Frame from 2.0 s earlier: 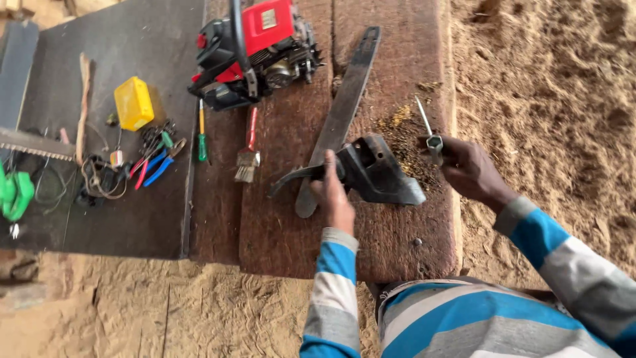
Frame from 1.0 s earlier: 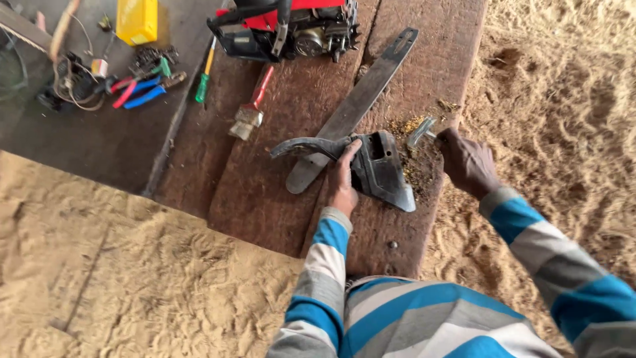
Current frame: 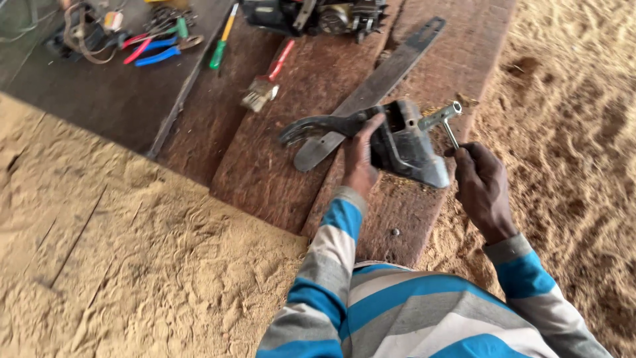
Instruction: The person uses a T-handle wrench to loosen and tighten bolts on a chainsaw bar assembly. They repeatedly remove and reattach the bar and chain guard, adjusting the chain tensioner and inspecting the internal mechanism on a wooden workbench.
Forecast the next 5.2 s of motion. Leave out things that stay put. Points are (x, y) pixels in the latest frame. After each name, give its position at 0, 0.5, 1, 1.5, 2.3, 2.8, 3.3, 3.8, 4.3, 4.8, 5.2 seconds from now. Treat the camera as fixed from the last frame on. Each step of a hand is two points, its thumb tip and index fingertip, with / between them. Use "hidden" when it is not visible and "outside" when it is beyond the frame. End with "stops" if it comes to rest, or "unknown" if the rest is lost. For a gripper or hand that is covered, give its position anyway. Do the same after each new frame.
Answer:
black chainsaw clutch cover with brake handle: (396, 142) (403, 134) (406, 132) (407, 131) (407, 132) (408, 134) stops
metal T-handle socket wrench: (446, 125) (436, 134) (438, 136) (440, 134) (441, 133) (442, 131) (439, 137) (456, 138) (478, 125) (472, 135) (473, 143)
left hand: (379, 119)/(373, 114) (389, 113)/(384, 107) (392, 111)/(392, 107) (393, 110)/(393, 106) (393, 111)/(392, 107) (388, 112)/(391, 113) (384, 110)/(387, 113) stops
right hand: (462, 154)/(450, 157) (452, 158)/(447, 165) (453, 158)/(447, 164) (454, 158)/(449, 167) (457, 156)/(453, 172) (459, 156)/(458, 171) (457, 161)/(455, 177) (462, 160)/(453, 181) (478, 156)/(466, 160) (479, 156)/(470, 166) (475, 165)/(469, 174)

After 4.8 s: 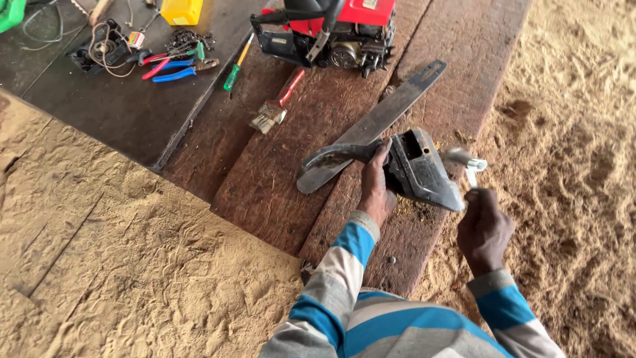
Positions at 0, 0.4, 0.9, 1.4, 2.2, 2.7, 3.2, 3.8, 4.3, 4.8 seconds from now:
metal T-handle socket wrench: (469, 170) (470, 178) (445, 173) (474, 149) (469, 155) (459, 159) (463, 164) (467, 171) (467, 170) (471, 176)
left hand: (384, 142)/(393, 146) (382, 142)/(391, 144) (385, 142)/(393, 144) (398, 143)/(407, 145) (398, 145)/(401, 145) (396, 142)/(402, 140) (393, 138)/(400, 142) (386, 138)/(396, 136) (381, 137)/(391, 141) (382, 142)/(391, 141)
right hand: (475, 191)/(467, 199) (472, 199)/(465, 207) (463, 199)/(460, 208) (479, 178)/(466, 193) (483, 180)/(464, 198) (468, 185)/(457, 207) (449, 187)/(441, 212) (472, 199)/(460, 220) (471, 203)/(459, 210) (480, 203)/(466, 217)

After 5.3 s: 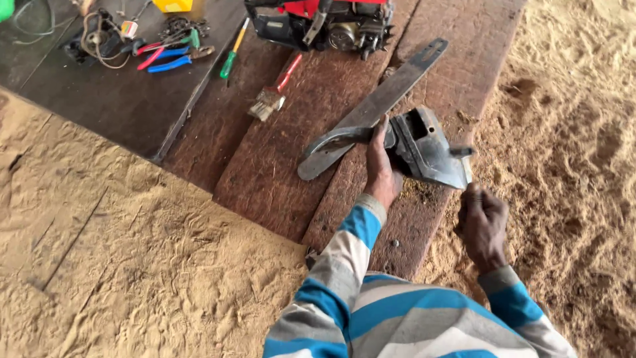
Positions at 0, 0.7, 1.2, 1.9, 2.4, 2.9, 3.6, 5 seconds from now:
metal T-handle socket wrench: (464, 161) (466, 154) (480, 169) (475, 171) (475, 164) (457, 149) (456, 132) (484, 170)
left hand: (379, 121)/(388, 121) (387, 122)/(396, 121) (374, 123)/(387, 122) (370, 124)/(377, 125) (374, 125)/(383, 122) (380, 129)/(385, 131) (391, 128)/(400, 130) (372, 118)/(376, 122)
right hand: (475, 188)/(468, 211) (473, 180)/(463, 207) (485, 194)/(476, 219) (478, 197)/(469, 225) (483, 192)/(467, 215) (470, 175)/(461, 198) (469, 158)/(463, 181) (483, 196)/(475, 222)

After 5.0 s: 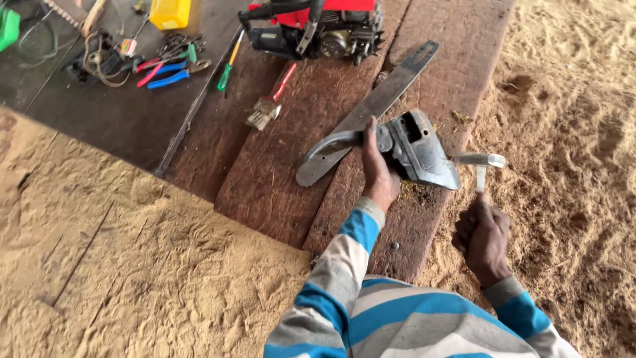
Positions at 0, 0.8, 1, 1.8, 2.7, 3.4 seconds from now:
black chainsaw clutch cover with brake handle: (407, 148) (402, 149) (387, 144) (336, 197) (305, 182) (229, 155)
metal T-handle socket wrench: (481, 169) (484, 184) (488, 168) (455, 88) (452, 86) hidden
left hand: (368, 122)/(373, 125) (365, 126)/(368, 128) (352, 115)/(366, 108) (302, 152)/(323, 155) (259, 162)/(276, 162) (195, 139)/(214, 133)
right hand: (482, 194)/(476, 221) (481, 208)/(473, 232) (487, 194)/(474, 218) (464, 93)/(462, 97) (348, 161)/(345, 164) (289, 135)/(297, 111)

